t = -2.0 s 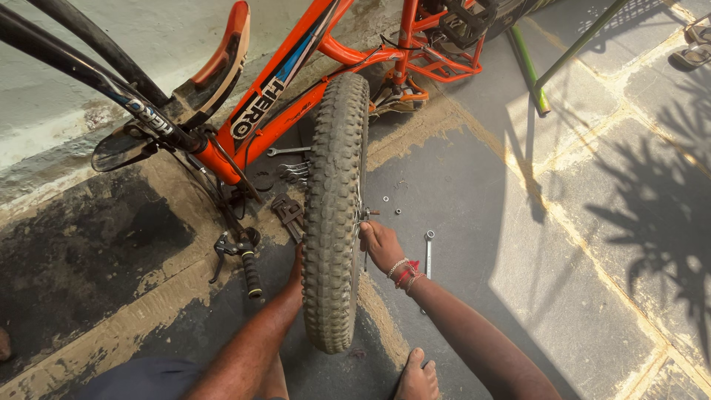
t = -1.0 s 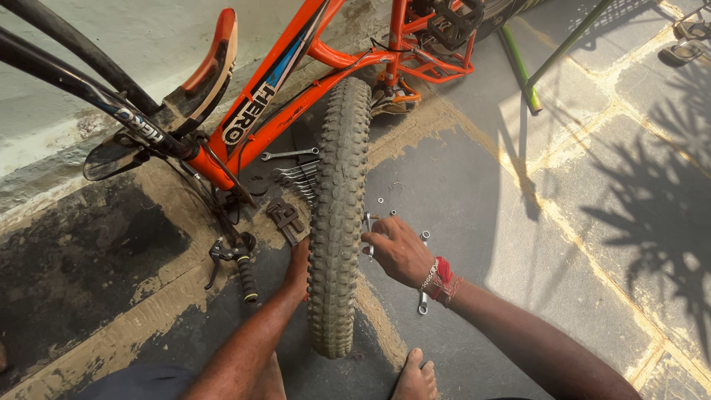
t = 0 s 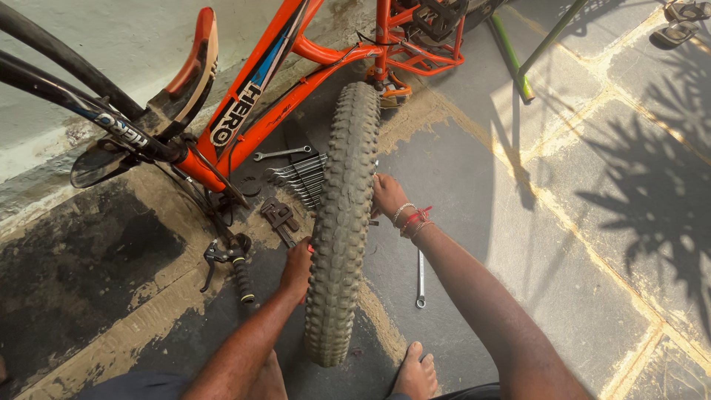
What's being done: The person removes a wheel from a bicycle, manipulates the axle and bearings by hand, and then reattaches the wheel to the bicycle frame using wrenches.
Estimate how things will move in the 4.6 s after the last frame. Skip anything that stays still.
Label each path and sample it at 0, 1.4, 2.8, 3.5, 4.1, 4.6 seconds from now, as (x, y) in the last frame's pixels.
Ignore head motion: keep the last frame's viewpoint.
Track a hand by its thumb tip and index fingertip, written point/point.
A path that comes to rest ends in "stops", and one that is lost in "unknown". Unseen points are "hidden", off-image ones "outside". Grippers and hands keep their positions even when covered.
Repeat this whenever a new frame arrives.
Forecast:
bicycle wheel with knobby tire: (342, 223) (351, 223) (351, 200) (375, 196) (394, 202) (399, 215)
silver open-end wrench: (375, 178) hidden (383, 194) hidden hidden hidden
red-handled pliers: (310, 251) hidden (298, 237) (294, 260) (266, 288) (266, 288)
left hand: (315, 240)/(321, 252) (326, 236)/(333, 244) (304, 232)/(305, 231) (306, 265)/(299, 258) (328, 211)/(323, 199) (360, 222)/(357, 203)
right hand: (371, 175)/(371, 190) (369, 209)/(368, 210) (376, 204)/(381, 210) (401, 210)/(398, 199) (449, 146)/(450, 140) (461, 142)/(449, 140)

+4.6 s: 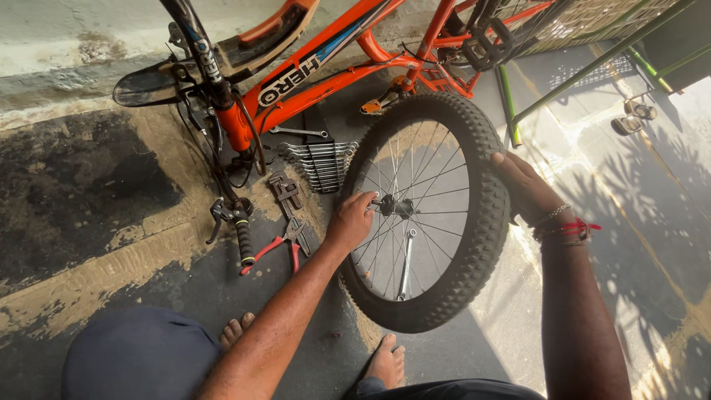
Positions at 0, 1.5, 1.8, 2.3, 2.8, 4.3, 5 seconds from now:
bicycle wheel with knobby tire: (418, 210) (417, 199) (398, 203) (348, 198) stops
silver open-end wrench: hidden hidden hidden (405, 169) (367, 208) (373, 227) (377, 229)
left hand: (373, 211)/(374, 193) (375, 214)/(367, 216) (352, 199)/(346, 196) (326, 140)/(348, 162) (355, 156)/(362, 181) (356, 164)/(362, 188) (342, 158)/(348, 192)
right hand: (500, 154)/(480, 153) (479, 158)/(493, 143) (450, 151)/(463, 126) (388, 170)/(397, 159) (363, 212)/(370, 218) (365, 207)/(364, 221) (362, 209)/(363, 222)

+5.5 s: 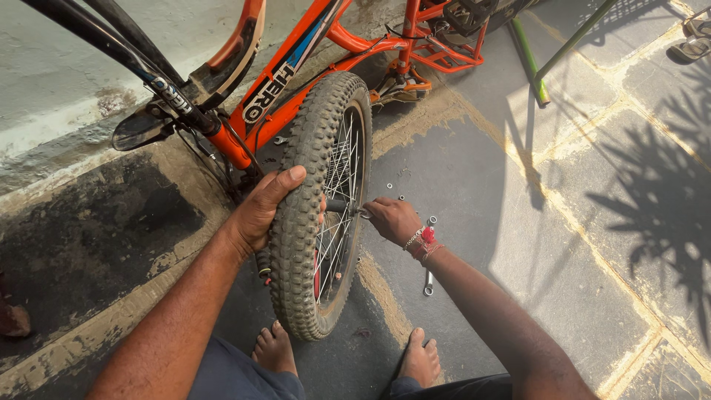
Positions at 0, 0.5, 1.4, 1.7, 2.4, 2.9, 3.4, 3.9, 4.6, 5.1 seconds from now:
bicycle wheel with knobby tire: (322, 206) (323, 205) (331, 196) (333, 193) (325, 190) (337, 194) (352, 186) (358, 177) (355, 181) (364, 178)
silver open-end wrench: (368, 214) (381, 218) (376, 202) (370, 206) (391, 203) hidden hidden hidden hidden hidden
left hand: (299, 169)/(320, 199) (298, 163)/(318, 194) (328, 188)/(293, 132) (324, 177)/(286, 127) (303, 176)/(274, 120) (320, 187)/(310, 125) (320, 178)/(298, 126) (308, 163)/(283, 114) (309, 170)/(290, 119) (309, 174)/(290, 119)
right hand: (365, 214)/(368, 209) (365, 204)/(365, 222) (372, 207)/(382, 198) (359, 216)/(373, 204) (375, 197)/(391, 204) (413, 121)/(415, 92) (436, 112)/(438, 94) (444, 107)/(452, 87) (448, 111)/(458, 88) (470, 104)/(470, 83)

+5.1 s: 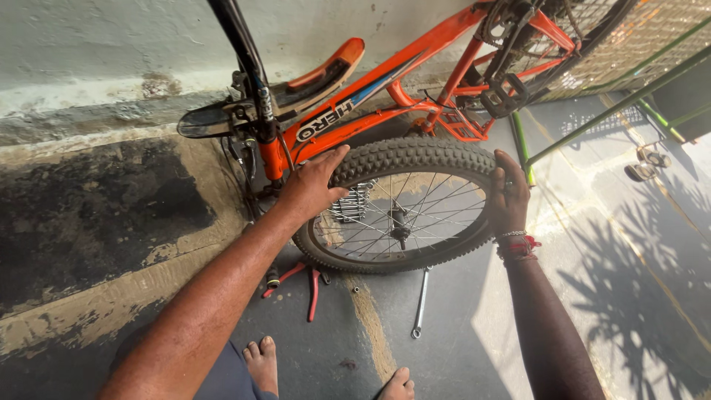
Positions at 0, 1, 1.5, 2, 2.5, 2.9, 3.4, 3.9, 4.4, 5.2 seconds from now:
bicycle wheel with knobby tire: (397, 209) (370, 195) (367, 190) (368, 188) (372, 190) (377, 193) stops
silver open-end wrench: hidden (438, 218) (372, 297) (380, 298) stops
left hand: (348, 195)/(345, 144) (333, 173)/(316, 129) (327, 176)/(304, 133) (327, 171)/(306, 128) (335, 177)/(314, 135) (351, 185)/(328, 143) (360, 188)/(340, 145) (359, 186)/(338, 143) (363, 187)/(342, 145) (365, 186)/(344, 144)
right hand: (499, 168)/(499, 153) (431, 220)/(442, 216) (375, 298)/(373, 298) (378, 227)/(391, 221) (380, 215)/(384, 217) (386, 217)/(391, 218) (406, 212)/(403, 215) (390, 218)/(392, 218) (390, 219)/(394, 217) (384, 230)/(399, 221)

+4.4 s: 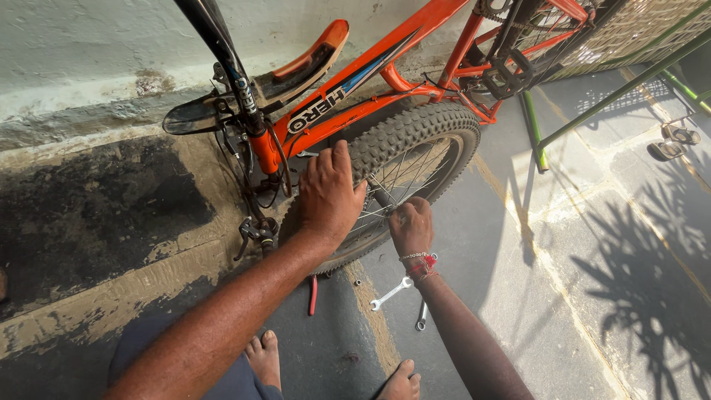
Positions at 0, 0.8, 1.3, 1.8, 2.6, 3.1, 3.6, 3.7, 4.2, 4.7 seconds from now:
left hand: (363, 184)/(339, 141) (366, 182)/(342, 140) (360, 177)/(335, 133) stops
right hand: (394, 214)/(399, 212) (389, 226)/(404, 217) (418, 211)/(426, 215) (394, 222)/(397, 209) (382, 227)/(383, 229) (390, 218)/(389, 216) (384, 222)/(381, 223) (384, 224)/(381, 226) (390, 220)/(388, 223) (429, 213)/(434, 210)

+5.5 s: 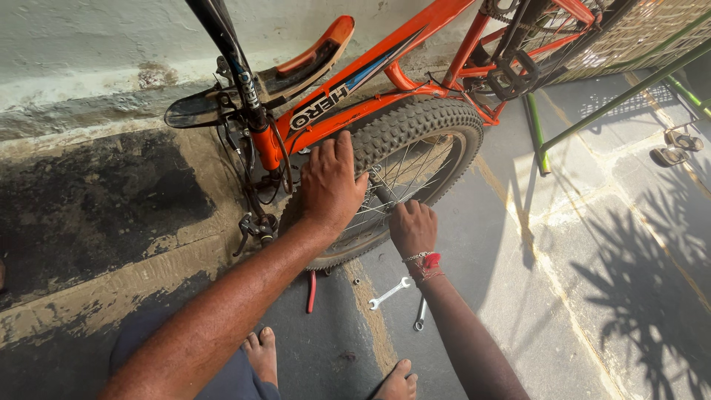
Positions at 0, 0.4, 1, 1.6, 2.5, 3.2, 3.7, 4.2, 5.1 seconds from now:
bicycle wheel with knobby tire: (380, 187) (381, 187) (400, 199) (401, 201) (390, 199) (410, 68) outside outside outside
left hand: (365, 177)/(342, 133) (363, 176)/(340, 132) (369, 189)/(356, 137) (331, 206)/(313, 157) (314, 203)/(292, 169) (237, 105)/(199, 61) outside outside outside
right hand: (394, 213)/(399, 213) (422, 210)/(431, 211) (463, 200)/(521, 187) (475, 228)/(491, 207) (461, 223)/(479, 207) (564, 101)/(612, 84) outside outside outside

